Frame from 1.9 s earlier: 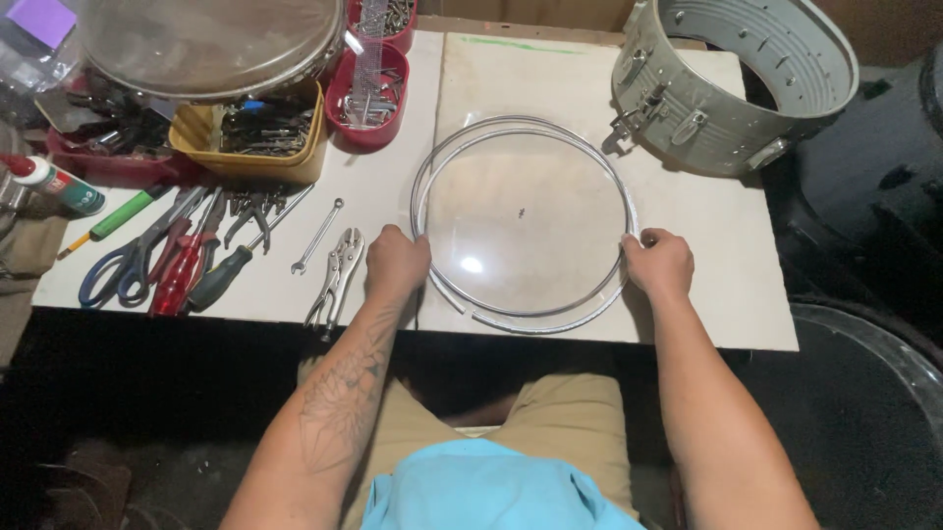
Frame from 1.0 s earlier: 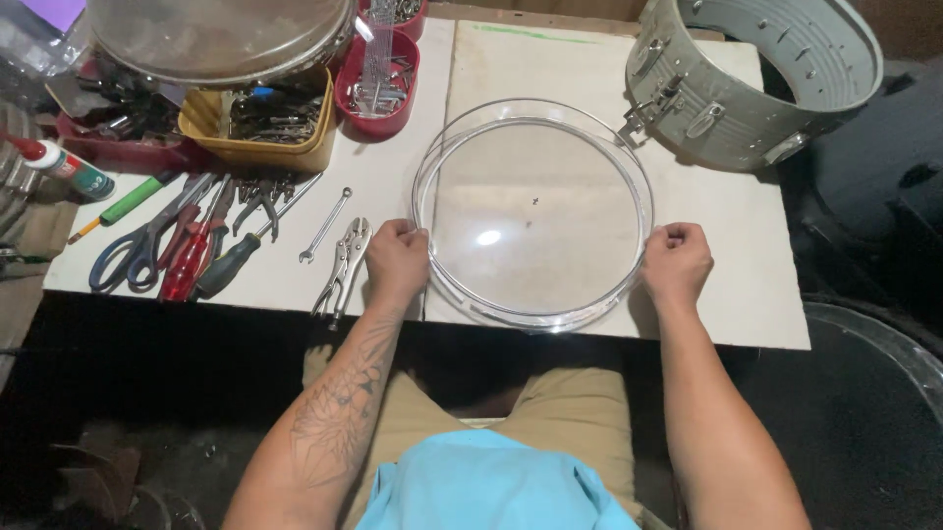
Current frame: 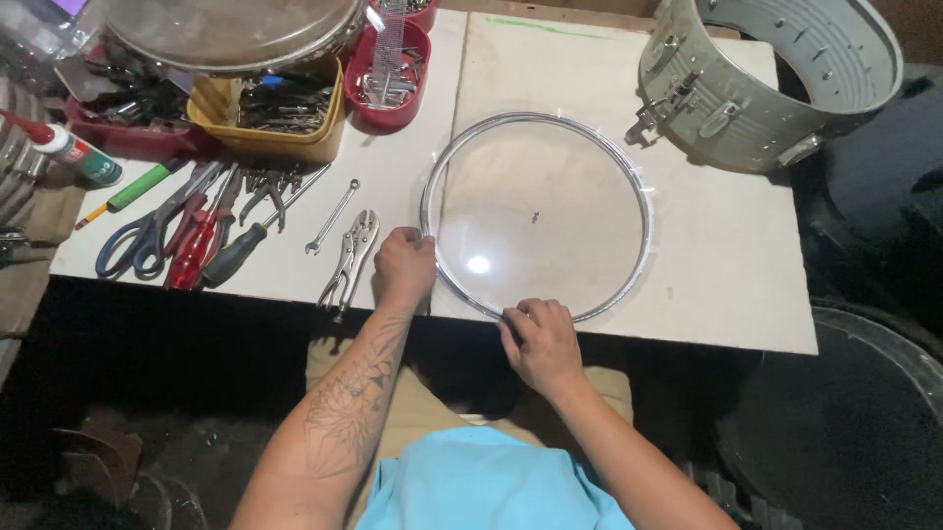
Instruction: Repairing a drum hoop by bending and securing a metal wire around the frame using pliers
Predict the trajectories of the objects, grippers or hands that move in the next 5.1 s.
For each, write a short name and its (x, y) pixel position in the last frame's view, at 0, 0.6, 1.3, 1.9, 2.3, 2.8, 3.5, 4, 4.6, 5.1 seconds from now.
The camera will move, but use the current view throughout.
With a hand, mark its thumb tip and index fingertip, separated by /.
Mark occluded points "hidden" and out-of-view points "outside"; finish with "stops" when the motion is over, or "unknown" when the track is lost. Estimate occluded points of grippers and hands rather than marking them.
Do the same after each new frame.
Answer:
clear plastic drumhead sheet: (535, 216) (537, 208) (532, 208) (538, 196) (542, 185) (553, 139) (544, 204) stops
thin metal wire ring: (535, 216) (537, 214) (532, 214) (536, 206) (542, 184) (558, 114) (544, 210) stops
split aluminum drum hoop: (539, 222) (537, 221) (538, 221) (549, 215) (549, 215) (549, 215) (549, 215) (555, 216) stops
left hand: (429, 242)/(419, 238) (478, 329)/(480, 328) (490, 299)/(491, 316) (490, 278)/(490, 292) (490, 277)/(490, 290) (494, 242)/(491, 257) (497, 292)/(498, 309) (498, 293)/(497, 309) (475, 294)/(482, 282) (510, 317)/(509, 316)
right hand: (500, 325)/(507, 314) (503, 315)/(510, 310) (527, 329)/(532, 313) (609, 302)/(574, 310) (634, 264)/(638, 253) (661, 215)/(667, 205) (609, 282)/(635, 268) (518, 308)/(518, 304) (517, 311)/(515, 302) (527, 314)/(524, 308)

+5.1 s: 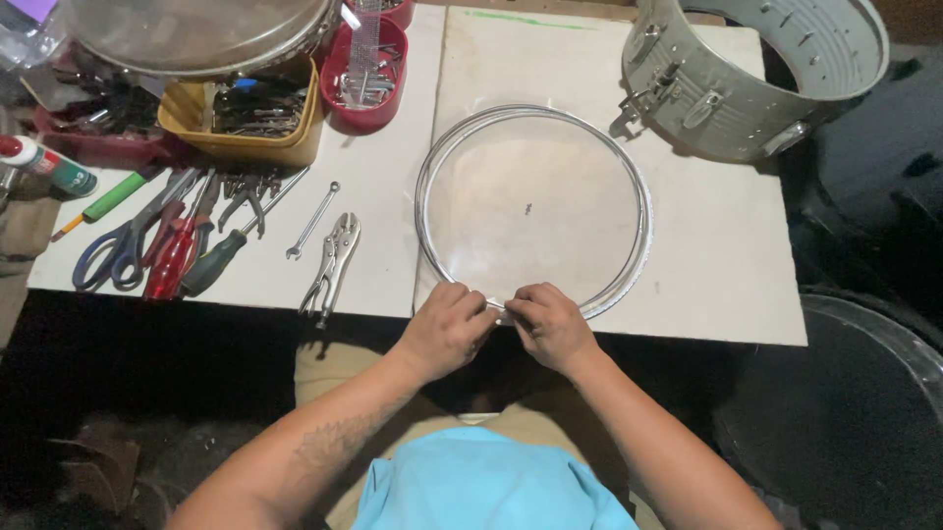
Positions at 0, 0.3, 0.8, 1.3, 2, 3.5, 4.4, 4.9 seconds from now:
clear plastic drumhead sheet: (529, 208) (529, 208) (532, 209) (532, 212) (529, 212) (531, 227) (525, 203) (528, 202)
split aluminum drum hoop: (536, 219) (534, 221) (537, 220) (536, 220) (536, 223) (541, 238) (533, 216) (533, 218)
left hand: (492, 320)/(491, 319) (497, 314)/(486, 313) (499, 315)/(487, 315) (500, 315)/(487, 317) (490, 315)/(488, 319) (487, 319)/(489, 331) (469, 291)/(470, 306) (470, 293)/(472, 307)
right hand: (512, 316)/(508, 310) (514, 317)/(510, 311) (517, 321)/(514, 315) (513, 321)/(509, 316) (508, 322)/(509, 318) (517, 338)/(501, 329) (673, 295)/(679, 288) (633, 252)/(640, 254)

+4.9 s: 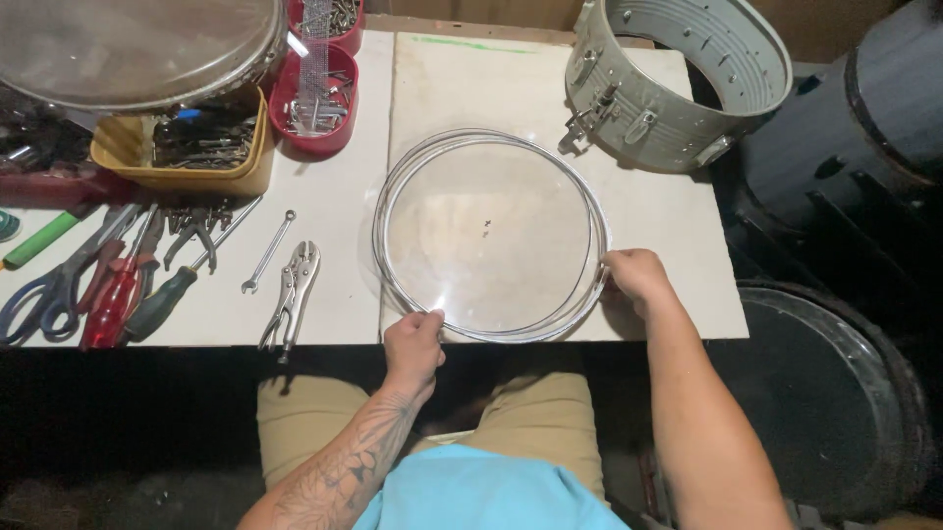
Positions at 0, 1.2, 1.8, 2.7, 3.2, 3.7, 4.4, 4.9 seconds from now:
right hand: (590, 263)/(596, 264) (602, 268)/(606, 270) (601, 267)/(604, 272) (583, 275)/(580, 280) (569, 292)/(568, 299) (579, 301)/(574, 316) (574, 312)/(573, 318) (574, 313)/(578, 322)

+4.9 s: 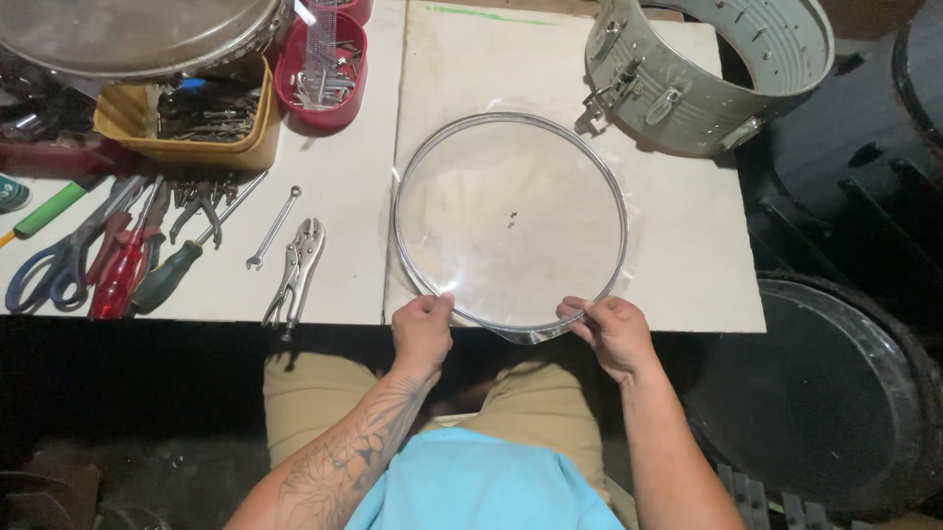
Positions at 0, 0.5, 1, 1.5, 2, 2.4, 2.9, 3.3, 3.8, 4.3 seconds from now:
split aluminum drum hoop: (510, 225) (511, 226) (512, 226) (514, 228) (515, 228) (519, 231) (529, 234) stops
left hand: (443, 301)/(447, 311) (443, 301)/(447, 313) (444, 301)/(447, 315) (444, 301)/(446, 313) (445, 301)/(447, 313) (454, 299)/(449, 325) (476, 315)/(481, 328) (464, 315)/(469, 328) (476, 322)/(468, 328) (303, 326)/(273, 274)
right hand: (584, 302)/(588, 311) (584, 304)/(588, 311) (584, 307)/(582, 317) (583, 312)/(583, 320) (582, 309)/(582, 323) (487, 382)/(503, 402) (488, 319)/(477, 338) (491, 320)/(481, 342) (491, 319)/(480, 334) (499, 314)/(488, 329)

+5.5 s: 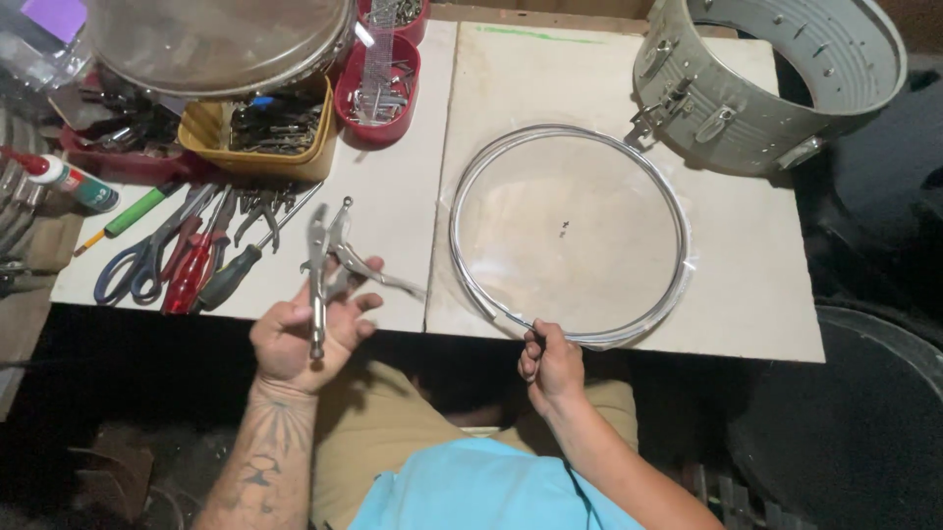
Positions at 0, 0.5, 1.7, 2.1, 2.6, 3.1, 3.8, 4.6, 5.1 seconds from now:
clear plastic drumhead sheet: (566, 225) (564, 223) (540, 201) (522, 182) (514, 158) (516, 148) (513, 141) stops
thin metal wire ring: (567, 231) (565, 229) (543, 207) (525, 188) (515, 163) (518, 153) (517, 148) stops
split aluminum drum hoop: (569, 237) (568, 237) (544, 212) (527, 191) (517, 167) (521, 158) stops
silver locking pliers: (330, 268) (482, 368) (482, 337) (478, 314) (485, 294) (489, 278) (485, 270) stops
left hand: (307, 316)/(341, 252) (461, 421)/(499, 336) (466, 387)/(486, 315) (463, 372)/(478, 299) (479, 349)/(483, 276) (486, 328)/(492, 260) (481, 319)/(492, 253) (482, 313)/(506, 250) (486, 313)/(502, 251)
right hand: (538, 320)/(526, 336) (540, 320)/(530, 335) (516, 298)/(510, 315) (503, 283)/(501, 301) (506, 259)/(505, 274) (509, 244)/(508, 263) stops

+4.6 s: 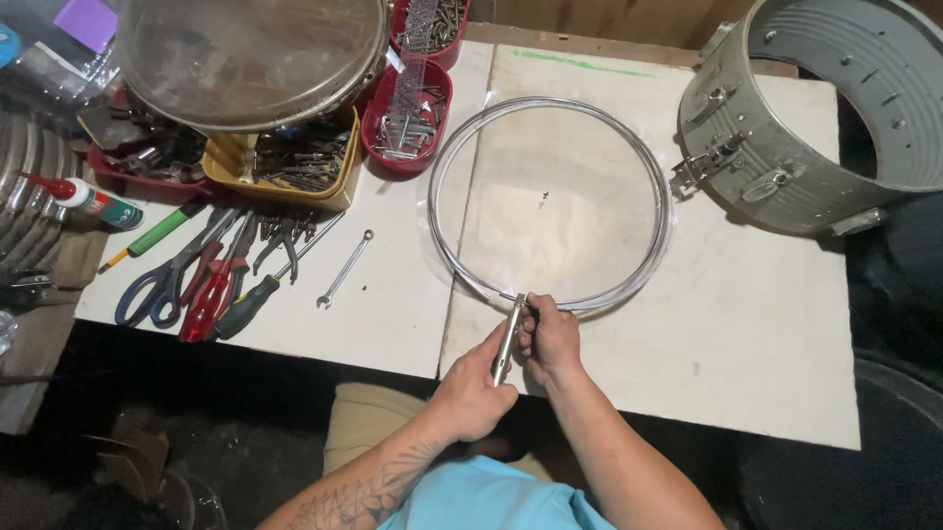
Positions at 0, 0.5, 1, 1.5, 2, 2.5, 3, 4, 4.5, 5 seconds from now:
left hand: (500, 390)/(529, 319) (504, 389)/(526, 319) (500, 386)/(518, 349) (500, 388)/(490, 400) (504, 395)/(512, 380) (502, 395)/(507, 384) (500, 395)/(503, 384) (496, 398)/(503, 387) (498, 392)/(497, 392) (506, 383)/(494, 396)

